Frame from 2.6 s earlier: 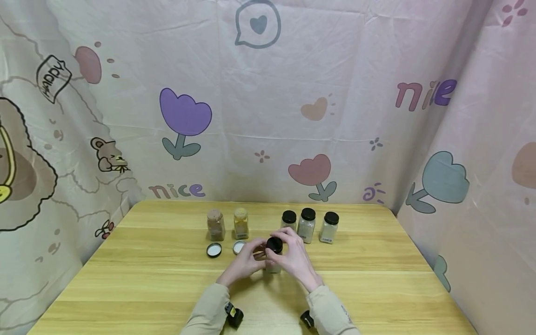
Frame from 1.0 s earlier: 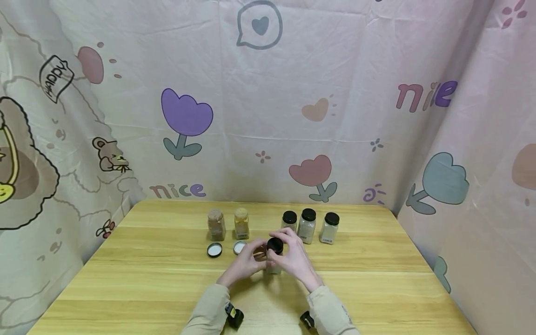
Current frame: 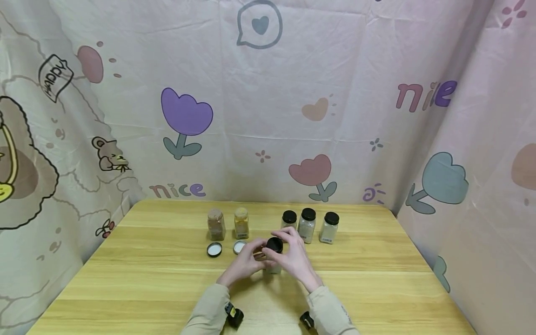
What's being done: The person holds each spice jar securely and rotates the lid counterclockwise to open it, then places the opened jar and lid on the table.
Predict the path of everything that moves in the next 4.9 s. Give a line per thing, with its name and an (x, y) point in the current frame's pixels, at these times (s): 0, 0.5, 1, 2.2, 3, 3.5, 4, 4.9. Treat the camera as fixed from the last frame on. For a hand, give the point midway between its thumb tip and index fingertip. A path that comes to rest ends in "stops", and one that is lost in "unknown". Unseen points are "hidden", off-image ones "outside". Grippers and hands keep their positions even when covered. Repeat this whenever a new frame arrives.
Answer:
glass jar of gray-beige spice: (274, 261) (274, 260) (274, 260) (274, 260) (274, 260) (274, 260) (274, 259) (268, 244)
left hand: (270, 258) (270, 257) (270, 258) (271, 257) (270, 257) (270, 257) (270, 257) (264, 240)
right hand: (262, 244) (263, 245) (262, 244) (263, 245) (263, 245) (265, 246) (274, 237) (277, 245)

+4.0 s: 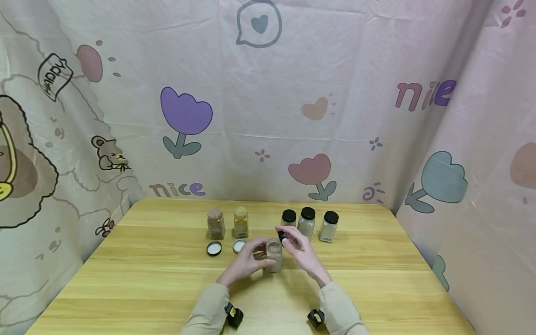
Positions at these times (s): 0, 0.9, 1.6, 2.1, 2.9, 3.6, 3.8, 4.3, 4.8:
glass jar of gray-beige spice: (273, 258) (268, 243) (265, 230) (264, 225) stops
black jar lid with white liner: (283, 238) (282, 245) (276, 248) (274, 248) (268, 249) (267, 246) (267, 245) (265, 244) (262, 245)
left hand: (270, 256) (264, 239) (258, 225) (256, 221) (249, 225) (242, 232) (241, 234) stops
right hand: (273, 236) (276, 244) (270, 250) (267, 250) (260, 250) (260, 248) stops

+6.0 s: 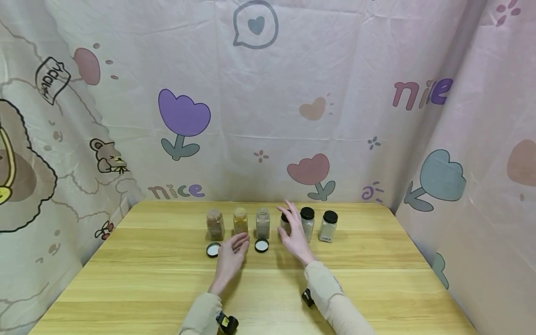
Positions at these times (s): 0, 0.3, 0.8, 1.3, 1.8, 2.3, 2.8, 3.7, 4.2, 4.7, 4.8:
glass jar of brownish spice: (286, 227) (284, 228) (280, 234) (281, 243) (277, 254) (271, 261) (269, 264) stops
black jar lid: (286, 216) (285, 216) (282, 220) (283, 228) (280, 239) (274, 245) (269, 247) stops
left hand: (242, 241) (242, 241) (243, 241) (245, 239) (255, 238) (264, 242) (267, 244) stops
right hand: (273, 219) (276, 218) (274, 222) (275, 234) (273, 250) (267, 256) (263, 260) stops

